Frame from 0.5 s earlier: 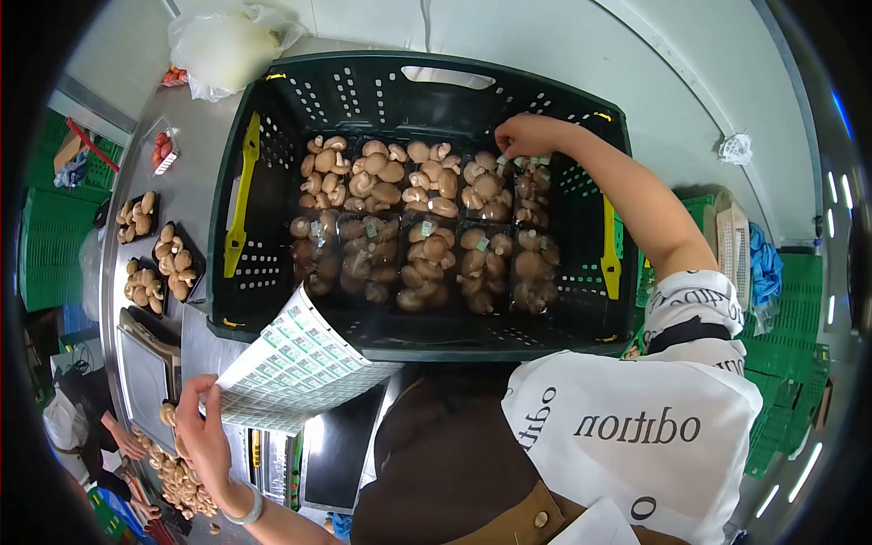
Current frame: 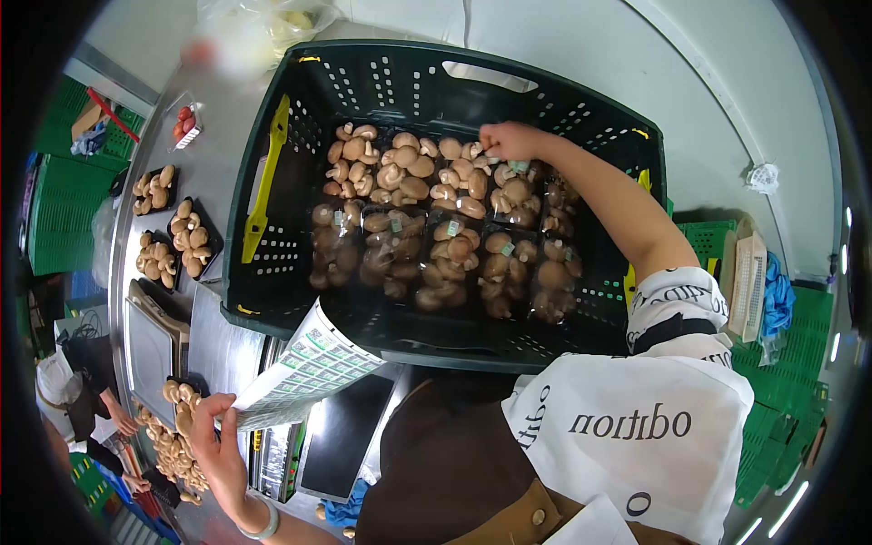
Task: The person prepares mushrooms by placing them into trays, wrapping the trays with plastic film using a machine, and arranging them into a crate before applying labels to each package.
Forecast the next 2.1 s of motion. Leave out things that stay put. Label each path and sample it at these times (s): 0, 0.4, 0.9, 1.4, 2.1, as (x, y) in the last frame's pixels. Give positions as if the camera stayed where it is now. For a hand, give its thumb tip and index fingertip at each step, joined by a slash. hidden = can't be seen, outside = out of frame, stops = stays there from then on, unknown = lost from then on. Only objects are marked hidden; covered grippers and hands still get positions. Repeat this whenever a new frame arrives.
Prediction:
sheet of green and white labels: (308, 371) (319, 369) (308, 355) (168, 342) (187, 303)
small green label sticker: (480, 153) (446, 154) (402, 157) stops
small green label sticker: hidden hidden hidden (346, 145) (282, 201)
left hand: (228, 413)/(228, 409) (233, 421)/(230, 418) (219, 397)/(217, 390) (109, 391)/(113, 388) (195, 316)/(180, 311)
right hand: (490, 152)/(488, 144) (442, 139)/(442, 133) (396, 141)/(381, 128) (337, 132)/(342, 123) (386, 374)/(368, 332)

